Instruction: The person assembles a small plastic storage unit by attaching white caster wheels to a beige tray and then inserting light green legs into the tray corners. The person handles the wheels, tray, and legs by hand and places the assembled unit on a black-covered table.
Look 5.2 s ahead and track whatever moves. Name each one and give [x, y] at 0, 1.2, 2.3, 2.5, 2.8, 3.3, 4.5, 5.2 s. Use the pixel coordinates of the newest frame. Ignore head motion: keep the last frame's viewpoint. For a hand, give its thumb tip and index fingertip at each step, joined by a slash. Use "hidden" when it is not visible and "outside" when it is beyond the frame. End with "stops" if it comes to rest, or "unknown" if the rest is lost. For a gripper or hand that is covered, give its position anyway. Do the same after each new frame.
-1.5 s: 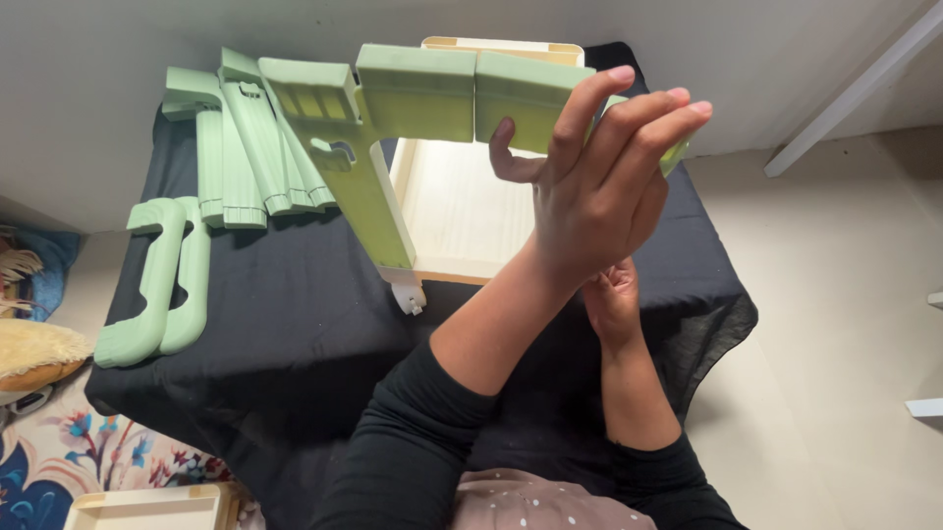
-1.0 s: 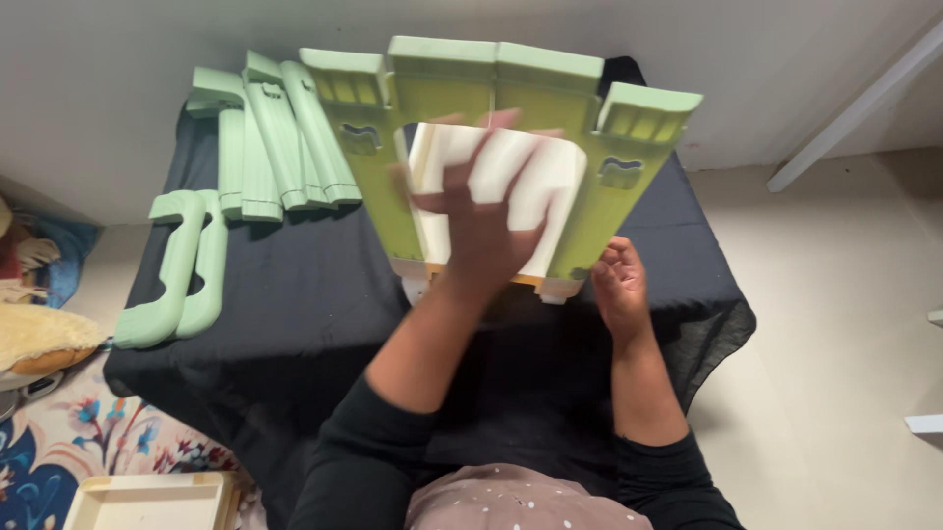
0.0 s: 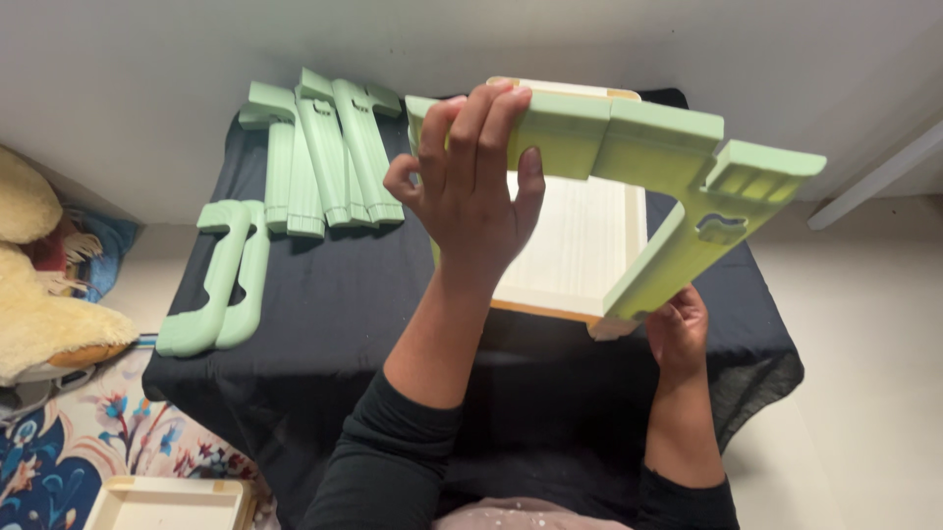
beige wheeled tray with green legs: [567, 228] [561, 227] [598, 215] [597, 203] [591, 196] [602, 222] [590, 210] [589, 230]
left hand: [528, 137]/[516, 92] [479, 248]/[479, 240] [565, 322]/[528, 281] [547, 316]/[511, 261] [517, 305]/[484, 240] [445, 236]/[400, 202] [543, 254]/[550, 248] [591, 375]/[555, 318]
right hand: [665, 306]/[659, 283] [652, 288]/[639, 268] [546, 319]/[568, 279] [586, 306]/[602, 269] [625, 261]/[623, 242] [592, 289]/[588, 274] [655, 352]/[658, 320] [560, 364]/[590, 329]

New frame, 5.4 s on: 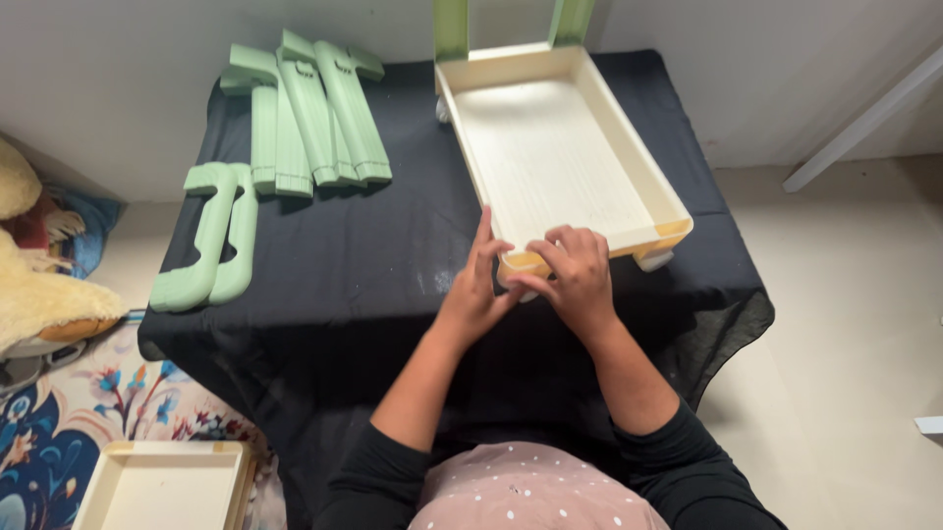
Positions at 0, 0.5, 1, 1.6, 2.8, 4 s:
beige wheeled tray with green legs: [557, 155] [559, 137] [555, 133] [565, 145] stops
light green plastic leg: [355, 112] [355, 112] [355, 112] [344, 121] [349, 67] [523, 99]
left hand: [532, 288]/[506, 248] [507, 258]/[497, 217] [486, 246]/[485, 216] [372, 180]/[345, 148] [375, 199]/[342, 158] [496, 208]/[493, 164]
right hand: [512, 279]/[532, 246] [528, 242]/[524, 216] [508, 237]/[509, 212] [368, 179]/[388, 158] [397, 190]/[390, 166] [534, 205]/[534, 177]

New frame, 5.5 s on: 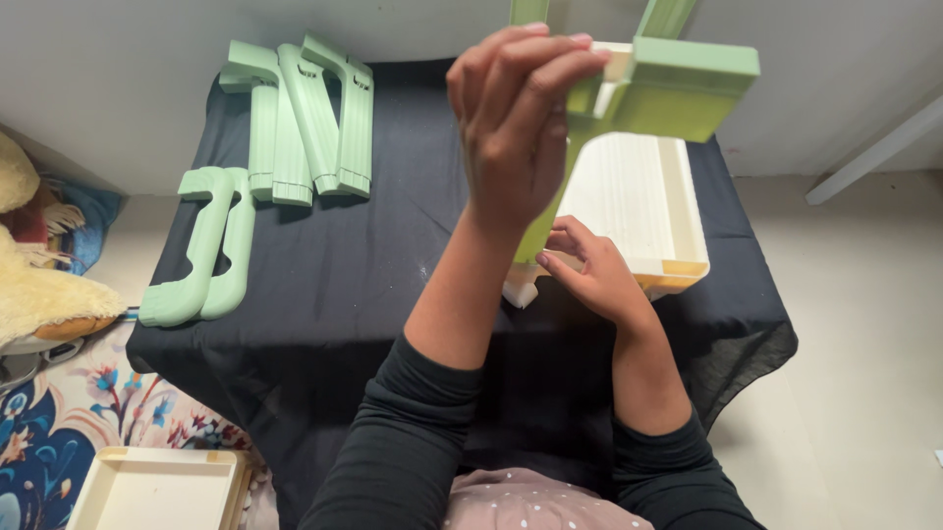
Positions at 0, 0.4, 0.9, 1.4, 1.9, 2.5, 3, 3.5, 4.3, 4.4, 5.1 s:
beige wheeled tray with green legs: [616, 184] [616, 181] [617, 186] [620, 188] [607, 178] [607, 178] [607, 178] [607, 178] [607, 178] [607, 178] [565, 159]
light green plastic leg: [567, 155] [559, 146] [577, 147] [583, 153] [522, 189] stops
light green plastic leg: [355, 125] [355, 125] [355, 125] [355, 125] [355, 125] [360, 133] [361, 134] [342, 126] [681, 271] [723, 275] [738, 183]
left hand: [562, 92]/[597, 58] [554, 110]/[591, 78] [550, 104]/[595, 72] [577, 105]/[617, 69] [383, 178]/[370, 135] [365, 204]/[356, 178] [369, 203]/[349, 178] [359, 225]/[337, 194] [569, 322]/[586, 292] [608, 313]/[630, 283] [567, 266]/[589, 242]
right hand: [541, 257]/[540, 231] [539, 259]/[536, 231] [543, 262]/[532, 240] [539, 268]/[539, 238] [469, 278]/[471, 278] [373, 199]/[385, 180] [392, 187]/[384, 192] [366, 187]/[353, 178] [631, 314]/[650, 265] [673, 308]/[693, 263] [694, 248]/[706, 210]

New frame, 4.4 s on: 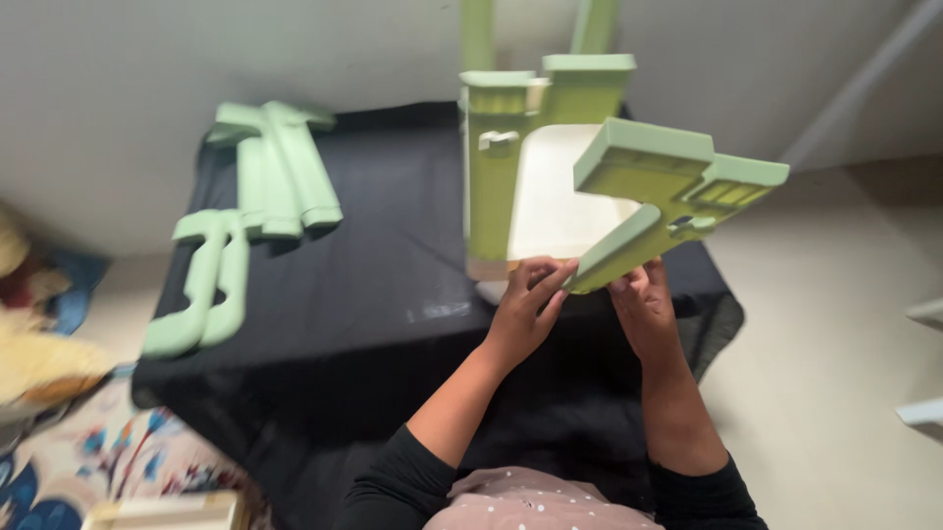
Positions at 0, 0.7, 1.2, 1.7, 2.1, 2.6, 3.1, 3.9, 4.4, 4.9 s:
beige wheeled tray with green legs: [557, 191] [513, 169] [511, 171] [512, 174] [509, 173] [513, 170] [520, 181] [523, 180] [518, 179] [538, 189]
light green plastic leg: [494, 180] [494, 180] [494, 180] [494, 180] [494, 180] [494, 180] [494, 180] [494, 180] [494, 180] [470, 171]
light green plastic leg: [648, 243] [651, 169] [618, 167] [619, 182] [607, 174] [617, 169] [618, 172] [609, 173] [608, 185] [632, 201]
left hand: [563, 293]/[576, 260] [524, 257]/[539, 234] [523, 259]/[538, 235] [525, 260]/[540, 237] [525, 260]/[540, 237] [535, 255]/[550, 230] [540, 254]/[554, 231] [539, 258]/[554, 233] [530, 258]/[532, 237] [493, 248]/[475, 228]
right hand: [616, 281]/[627, 241] [625, 228]/[632, 196] [605, 234]/[610, 202] [603, 241]/[608, 207] [600, 239]/[607, 208] [661, 75]/[650, 48] [678, 100]/[657, 70] [657, 93]/[649, 87] [636, 105]/[656, 97] [634, 114]/[693, 77]

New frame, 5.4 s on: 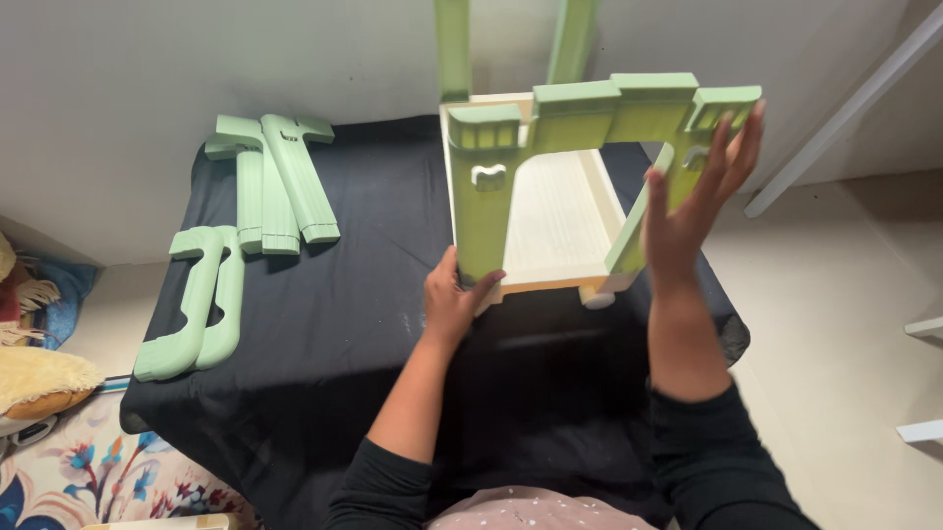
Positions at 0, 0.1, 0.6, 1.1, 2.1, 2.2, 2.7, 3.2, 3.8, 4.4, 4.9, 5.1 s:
beige wheeled tray with green legs: [538, 203] [529, 201] [512, 191] [512, 181] [515, 191] [515, 184] [532, 153] [540, 134] [535, 125] stops
light green plastic leg: [483, 206] [499, 214] [527, 218] [596, 209] [680, 184] [685, 162] [704, 103] [704, 77] [709, 51] [683, 94] hidden hidden
light green plastic leg: [666, 191] [681, 185] [682, 169] [695, 131] [681, 102] [669, 91] [650, 60] [634, 47] [638, 26] [638, 51] stops
pair of light green handles: [199, 302] [199, 302] [199, 302] [199, 302] [199, 302] [199, 302] [199, 302] [199, 302] [199, 302] [199, 302] [236, 280] [240, 273]
left hand: [505, 273]/[481, 259] [520, 280]/[489, 264] [535, 282]/[503, 274] [562, 297]/[555, 251] [503, 255]/[515, 237] [491, 246]/[497, 220] [476, 230]/[462, 188] [477, 225]/[451, 181] [465, 206]/[444, 168] [334, 298]/[321, 273] [269, 321]/[206, 305] [256, 326]/[212, 301]
right hand: [648, 173]/[718, 130] [622, 225]/[690, 188] [508, 305]/[544, 247] [550, 272]/[612, 226] [630, 260]/[669, 213] [641, 238]/[673, 197] [542, 230]/[547, 184] [568, 204]/[577, 160] [571, 201]/[589, 158] [539, 216]/[548, 178] [262, 336]/[264, 291] [260, 329]/[265, 298]

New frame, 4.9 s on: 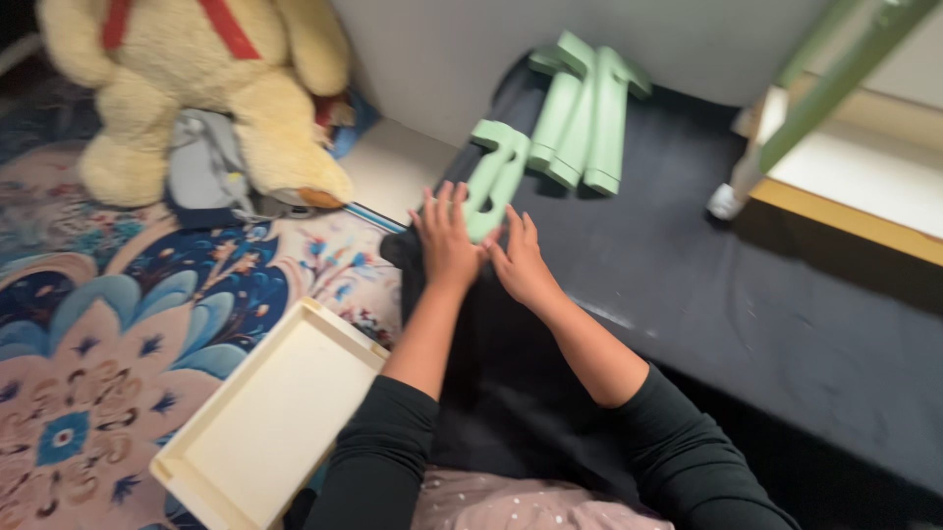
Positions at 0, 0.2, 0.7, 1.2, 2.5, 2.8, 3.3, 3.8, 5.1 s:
pair of light green handles: [491, 180] [492, 174] [492, 166] [530, 178] outside outside outside stops
left hand: [492, 228]/[459, 187] [476, 225]/[460, 185] [482, 208]/[474, 202] [511, 246]/[505, 230] [936, 488]/outside outside outside [769, 429]/[776, 430] [583, 173]/[579, 162]
right hand: [486, 239]/[507, 201] [482, 230]/[497, 206] [495, 207]/[495, 193] [518, 238]/[538, 199] outside outside [878, 397]/[881, 387] [680, 220]/[681, 209] [600, 169]/[618, 153]

